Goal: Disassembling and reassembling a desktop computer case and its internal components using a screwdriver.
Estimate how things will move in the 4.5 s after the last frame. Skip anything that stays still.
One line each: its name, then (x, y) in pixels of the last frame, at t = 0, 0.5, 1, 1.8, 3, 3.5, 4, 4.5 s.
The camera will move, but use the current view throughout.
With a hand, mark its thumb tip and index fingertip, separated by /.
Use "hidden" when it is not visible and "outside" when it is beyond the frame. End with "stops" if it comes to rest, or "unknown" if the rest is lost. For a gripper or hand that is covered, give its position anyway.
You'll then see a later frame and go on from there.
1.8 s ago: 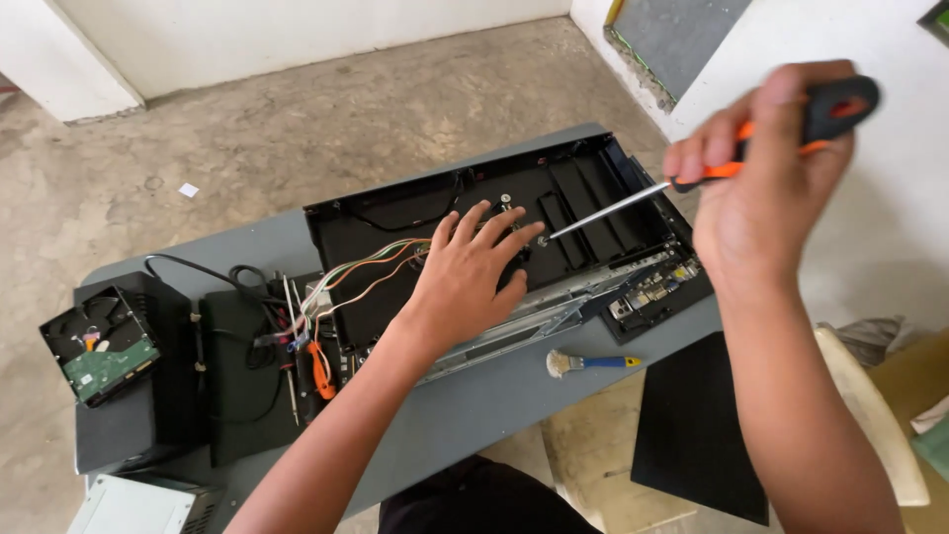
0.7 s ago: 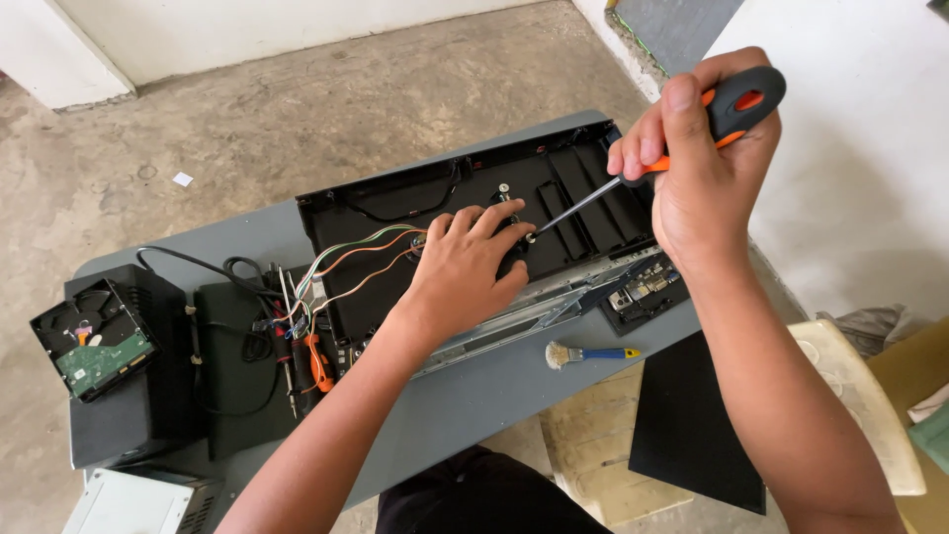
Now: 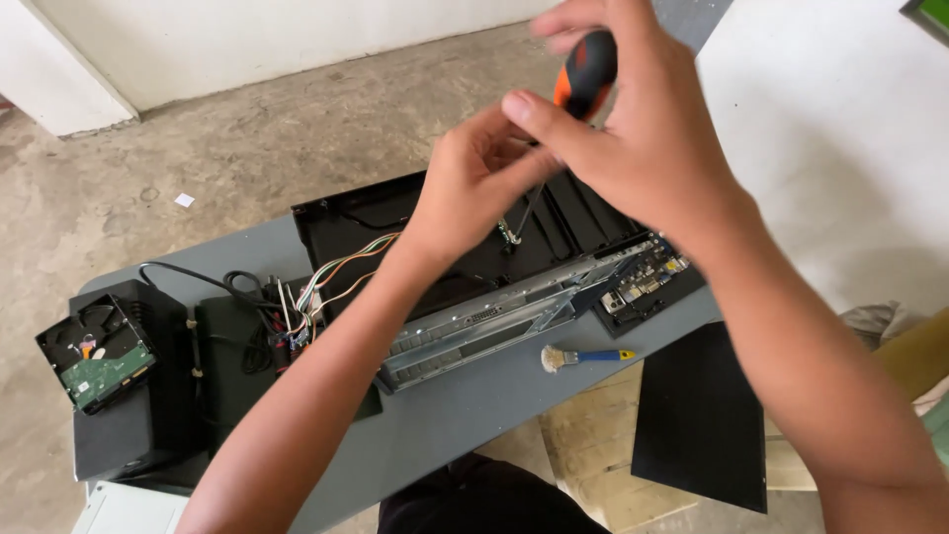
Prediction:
long screwdriver with orange and black handle: (571, 101) (562, 147) (554, 149) (573, 129) (576, 132) (562, 144) (570, 149) (555, 398)
left hand: (558, 151)/(556, 126) (550, 106)/(563, 180) (544, 88)/(576, 157) (567, 80)/(576, 132) (551, 82)/(584, 154) (514, 191)/(516, 161) (462, 256)/(445, 208) (446, 325)/(428, 301)
right hand: (531, 87)/(554, 29) (568, 80)/(554, 20) (567, 117)/(557, 45) (593, 88)/(576, 8) (573, 96)/(570, 37) (577, 123)/(579, 57) (585, 125)/(597, 60) (583, 372)/(576, 391)

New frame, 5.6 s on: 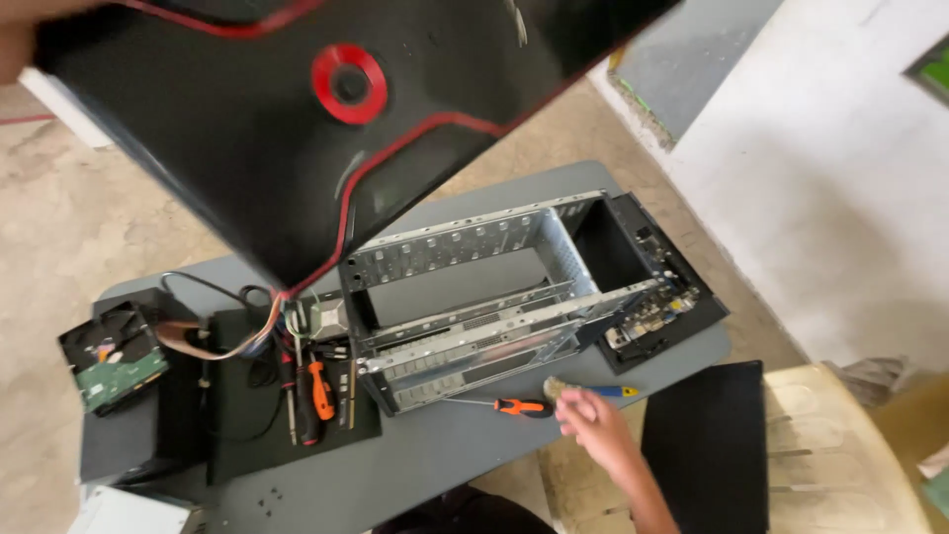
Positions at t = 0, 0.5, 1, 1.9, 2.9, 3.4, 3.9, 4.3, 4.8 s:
black front panel with red trim: hidden hidden hidden (438, 189) (497, 264) (494, 266) (499, 262) (495, 236) (477, 157)
metal computer case chassis: (497, 301) (497, 301) (497, 301) (497, 301) (497, 301) (497, 301) (497, 301) (507, 325) (489, 285)
right hand: (564, 402)/(560, 398) (609, 219)/(657, 124) (575, 204)/(499, 208) (693, 245)/(677, 249) (621, 235)/(642, 232) (625, 241)/(642, 249) (650, 241)/(657, 242) (662, 240)/(655, 239) (655, 124)/(650, 147)

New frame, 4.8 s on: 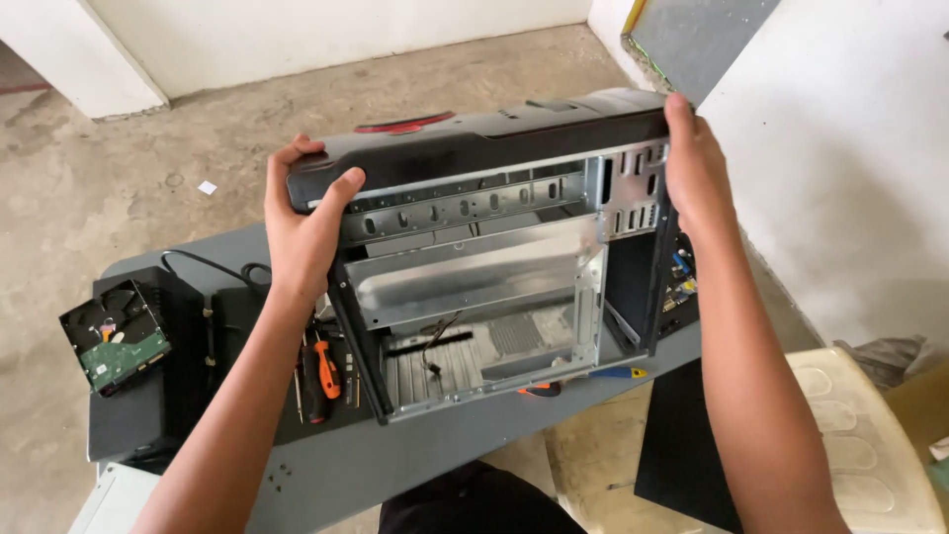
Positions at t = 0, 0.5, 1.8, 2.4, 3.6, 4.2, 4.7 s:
long screwdriver with orange and black handle: (534, 390) (534, 390) (534, 390) (508, 393) (552, 469) (502, 467) (505, 459)
black front panel with red trim: (482, 131) (456, 136) (437, 165) stops
metal computer case chassis: (492, 274) (478, 244) (460, 259) (468, 256) stops
left hand: (354, 176)/(325, 156) (363, 154)/(340, 158) (338, 162)/(324, 171) (371, 399)/(360, 387) (280, 476)/(277, 478) (363, 386)/(376, 381) (382, 383)/(395, 380)
right hand: (679, 94)/(671, 119) (564, 99)/(574, 129) (666, 246)/(650, 257) (512, 402)/(508, 392) (547, 475)/(549, 460) (505, 478)/(495, 454) (502, 471)/(493, 448)

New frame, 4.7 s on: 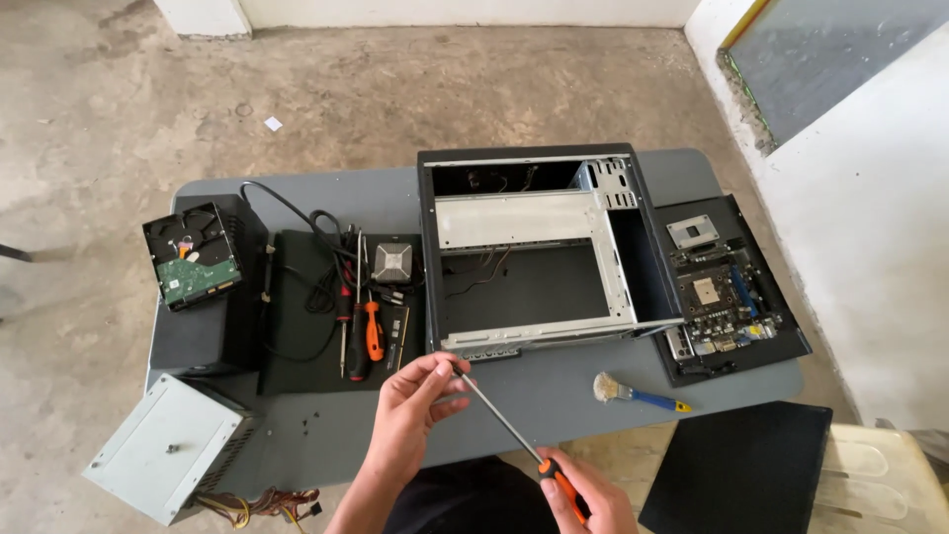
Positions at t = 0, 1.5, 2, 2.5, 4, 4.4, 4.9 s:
long screwdriver with orange and black handle: (549, 469) (461, 366) (514, 345) (515, 364) (688, 345) (699, 325) (686, 276)
metal computer case chassis: (541, 252) (541, 252) (541, 252) (541, 252) (534, 266) (527, 279) (527, 279)
left hand: (446, 367)/(459, 365) (372, 272)/(374, 275) (413, 263)/(414, 264) (429, 267)/(430, 269) (542, 352)/(538, 332) (559, 379)/(549, 355) (615, 199)/(613, 158)

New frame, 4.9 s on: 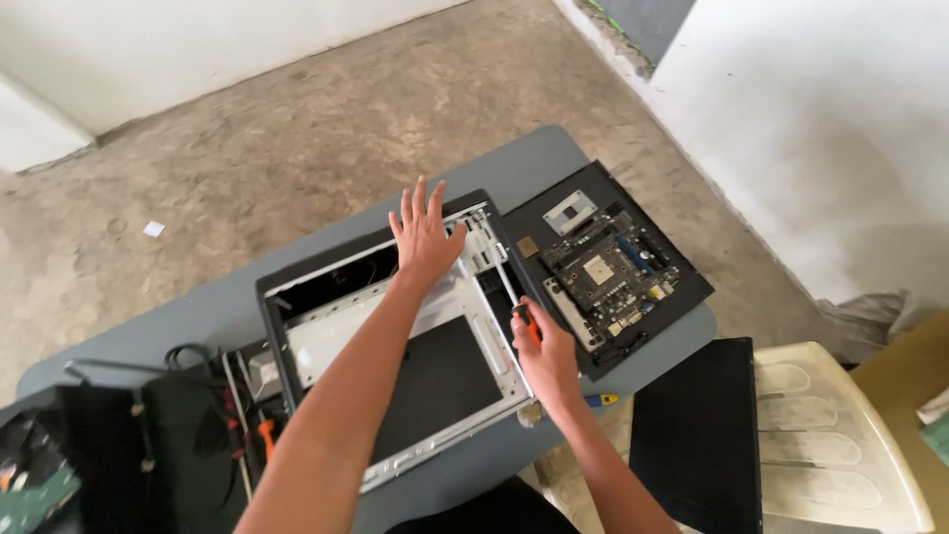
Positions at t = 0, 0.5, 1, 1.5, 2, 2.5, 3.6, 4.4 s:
long screwdriver with orange and black handle: (522, 311) (518, 300) (515, 292) stops
left hand: (458, 229)/(442, 188) (469, 224)/(451, 198) (473, 221)/(452, 200) (474, 219)/(453, 201) (474, 218)/(452, 199) (488, 223)/(451, 202) stops
right hand: (514, 324)/(521, 304) (512, 307)/(519, 292) (508, 298)/(514, 285) (509, 295)/(513, 286) (510, 301)/(513, 301) (510, 302)/(522, 290) (520, 301)/(522, 301) (515, 297)/(522, 294)

